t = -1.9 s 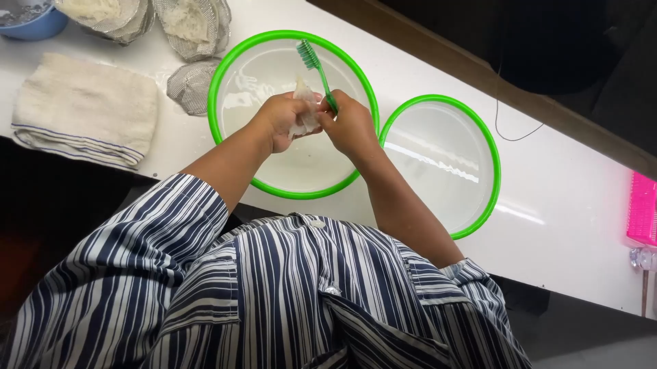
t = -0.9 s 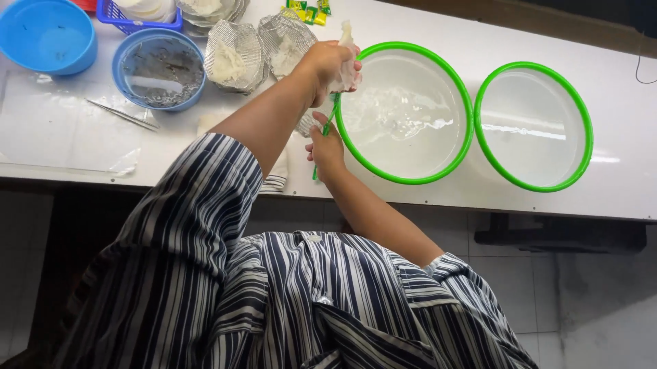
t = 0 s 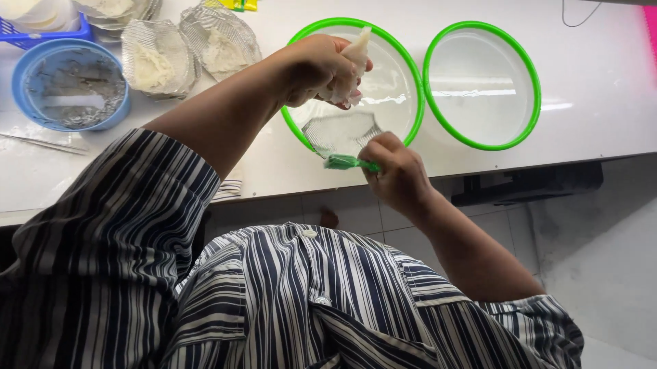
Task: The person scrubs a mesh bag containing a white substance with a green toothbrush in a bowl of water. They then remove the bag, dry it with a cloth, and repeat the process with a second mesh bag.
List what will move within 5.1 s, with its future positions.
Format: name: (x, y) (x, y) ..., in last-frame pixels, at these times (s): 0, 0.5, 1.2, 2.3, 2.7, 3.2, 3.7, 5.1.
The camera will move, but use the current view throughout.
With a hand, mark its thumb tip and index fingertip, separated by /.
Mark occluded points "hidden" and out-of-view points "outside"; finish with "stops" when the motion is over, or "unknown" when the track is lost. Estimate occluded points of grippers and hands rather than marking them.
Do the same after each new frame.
green toothbrush: (370, 166) (390, 135) (404, 127) (387, 83) (384, 91) (384, 86) (382, 83) (384, 92)
white bird's nest piece: (350, 67) (373, 93) (356, 100) (350, 98) (348, 98) (346, 96) (351, 96) (349, 88)
metal mesh strainer: (342, 135) (372, 113) (369, 103) (354, 96) (352, 96) (350, 94) (354, 96) (358, 84)
left hand: (340, 93)/(366, 74) (377, 92)/(370, 80) (353, 89)/(344, 81) (341, 103)/(341, 87) (341, 101)/(339, 87) (339, 99)/(337, 85) (345, 92)/(348, 82) (343, 107)/(351, 63)
right hand: (366, 162)/(365, 159) (384, 118)/(388, 126) (390, 108)/(397, 116) (400, 86)/(385, 80) (395, 92)/(379, 87) (395, 89)/(379, 84) (393, 85)/(376, 79) (393, 95)/(376, 89)

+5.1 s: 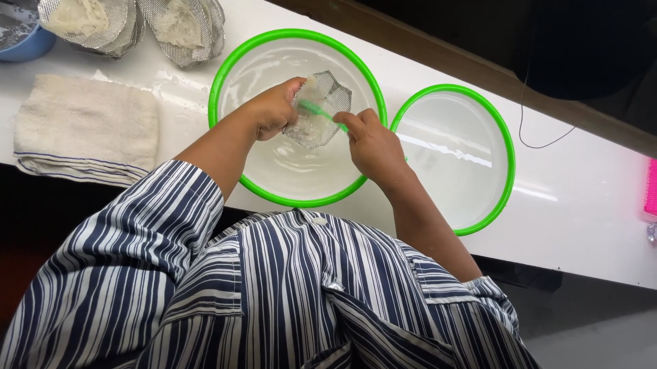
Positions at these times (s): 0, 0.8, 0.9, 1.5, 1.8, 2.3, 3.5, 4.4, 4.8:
green toothbrush: (344, 127) (350, 133) (353, 131) (355, 135) (352, 136) (347, 131) (351, 133) (383, 92) (373, 93)
white bird's nest piece: (309, 109) (305, 100) (304, 97) (303, 99) (304, 99) (305, 98) (305, 97) (331, 115) (336, 130)
metal mesh strainer: (318, 109) (315, 102) (314, 100) (313, 100) (313, 100) (314, 98) (312, 99) (331, 110) (332, 126)
left hand: (294, 127)/(320, 83) (305, 111)/(308, 76) (301, 111)/(302, 70) (300, 112)/(299, 69) (302, 113)/(302, 71) (292, 115)/(306, 74) (302, 115)/(301, 79) (284, 84)/(291, 84) (320, 111)/(334, 94)
right hand: (353, 133)/(337, 121) (360, 139)/(345, 127) (364, 139)/(349, 125) (366, 143)/(351, 129) (363, 143)/(349, 129) (359, 140)/(344, 123) (362, 139)/(349, 128) (374, 112)/(364, 85) (370, 103)/(372, 73)

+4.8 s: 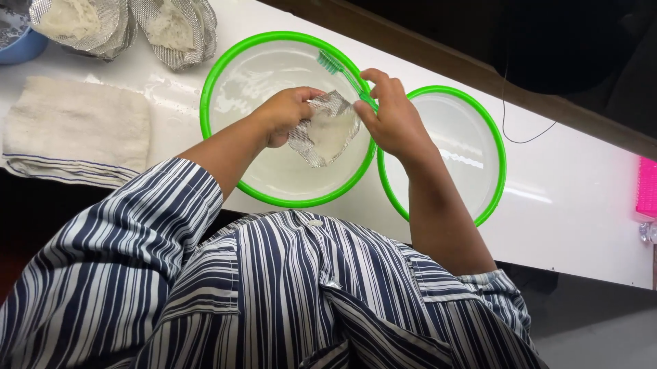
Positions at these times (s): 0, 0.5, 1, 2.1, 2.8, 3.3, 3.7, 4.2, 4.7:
green toothbrush: (363, 94) (346, 133) (344, 132) (351, 119) (343, 131) (344, 116) (344, 118) (344, 115) (354, 102)
white bird's nest piece: (328, 132) (323, 129) (321, 123) (311, 115) (308, 115) (307, 112) (306, 112) stops
metal mesh strainer: (324, 128) (319, 124) (316, 118) (305, 109) (301, 107) (301, 104) (300, 105) stops
left hand: (313, 113)/(327, 96) (308, 120)/(318, 95) (303, 118)/(311, 91) (297, 114)/(295, 93) (294, 116)/(293, 93) (292, 110)/(289, 85) (291, 111)/(290, 86) stops
right hand: (361, 104)/(362, 74) (357, 138)/(344, 128) (355, 136)/(344, 127) (363, 126)/(350, 115) (355, 133)/(340, 125) (357, 125)/(341, 111) (357, 125)/(341, 113) (356, 123)/(341, 111) (366, 112)/(352, 95)

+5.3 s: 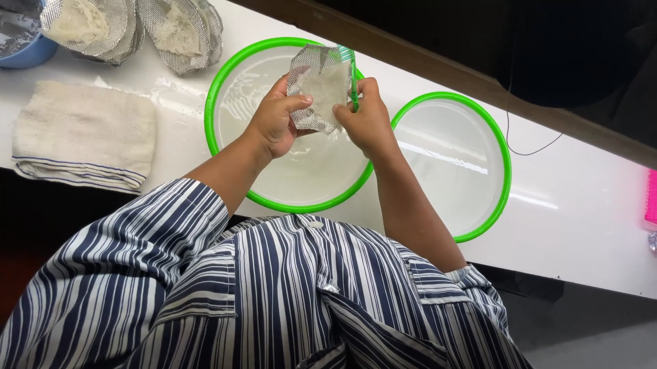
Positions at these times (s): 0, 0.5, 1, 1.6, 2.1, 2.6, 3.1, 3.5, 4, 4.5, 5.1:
green toothbrush: (354, 92) (367, 107) (345, 124) (339, 121) (340, 131) (344, 125) (343, 136) (360, 119) (343, 130) (339, 128) (343, 111)
white bird's nest piece: (325, 90) (313, 93) (314, 96) (310, 98) (307, 99) (309, 96) (308, 95) (306, 97) stops
metal mesh strainer: (319, 88) (308, 87) (307, 91) (304, 92) stops
left hand: (311, 99)/(310, 71) (301, 110)/(290, 70) (302, 122)/(294, 85) (295, 122)/(285, 88) (297, 122)/(284, 87) (296, 119)/(288, 86) (296, 119)/(288, 87) (295, 114)/(283, 83) (297, 112)/(284, 80) (298, 119)/(290, 87) (297, 118)/(286, 86)
right hand: (339, 108)/(351, 97) (379, 121)/(369, 105) (354, 129)/(344, 121) (350, 129)/(340, 118) (349, 136)/(340, 128) (355, 135)/(347, 124) (354, 141)/(343, 134) (373, 130)/(365, 115) (353, 134)/(343, 126) (348, 133)/(338, 124) (355, 122)/(346, 109)

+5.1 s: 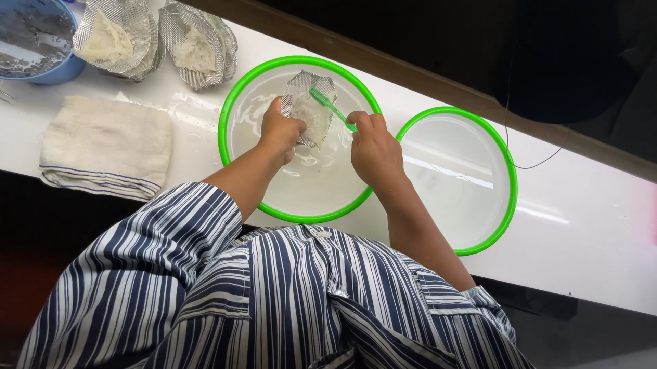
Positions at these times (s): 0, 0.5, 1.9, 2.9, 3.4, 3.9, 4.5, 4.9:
green toothbrush: (350, 125) (348, 141) (499, 192) (469, 194) (469, 203) (452, 198) (466, 196) (464, 189)
white bird's nest piece: (312, 113) (313, 109) (442, 156) (436, 164) stops
metal mesh strainer: (308, 107) (308, 105) (449, 140) (437, 150) (436, 152) (442, 155) (436, 151) (437, 153)
left hand: (306, 131)/(296, 101) (304, 127)/(292, 98) (424, 156)/(430, 132) (428, 163)/(422, 139) (428, 166)/(429, 142) (431, 174)/(435, 148) (424, 168)/(426, 142) (430, 168)/(427, 145)
right hand: (361, 136)/(352, 123) (358, 144)/(348, 138) (493, 219)/(506, 197) (470, 220)/(472, 199) (470, 231)/(474, 210) (459, 221)/(456, 203) (468, 219)/(470, 199) (465, 214)/(467, 194)

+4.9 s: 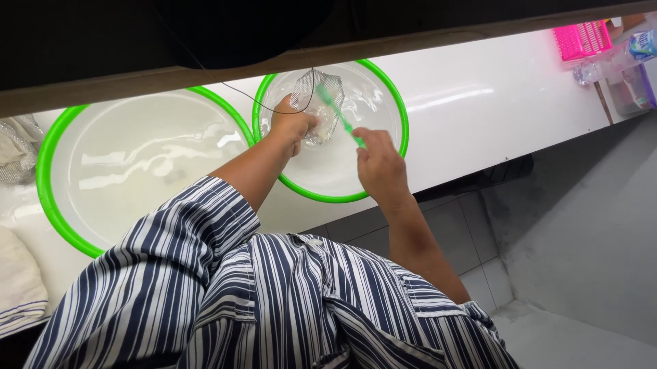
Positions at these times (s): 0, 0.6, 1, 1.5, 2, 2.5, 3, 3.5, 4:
green toothbrush: (350, 129) (358, 123) (361, 121) (354, 131) (356, 133) (344, 143) (384, 118) (362, 125) (342, 131)
white bird's nest piece: (322, 117) (321, 117) (320, 117) (320, 115) (314, 108) (320, 106) (320, 107) (304, 138) (273, 160)
metal mesh strainer: (317, 105) (314, 106) (315, 107) (314, 105) (309, 100) (314, 99) (313, 100) (304, 128) (284, 129)
left hand: (317, 123)/(305, 101) (313, 128)/(300, 106) (312, 130)/(302, 108) (308, 132)/(300, 106) (312, 110)/(285, 95) (303, 115)/(293, 94) (303, 108)/(295, 93) (283, 78)/(298, 101) (249, 88)/(270, 105)
right hand: (365, 151)/(355, 132) (372, 147)/(364, 129) (374, 144)/(367, 126) (369, 149)/(360, 133) (370, 156)/(363, 136) (360, 158)/(350, 143) (390, 147)/(390, 125) (312, 188)/(313, 125) (277, 153)/(251, 145)

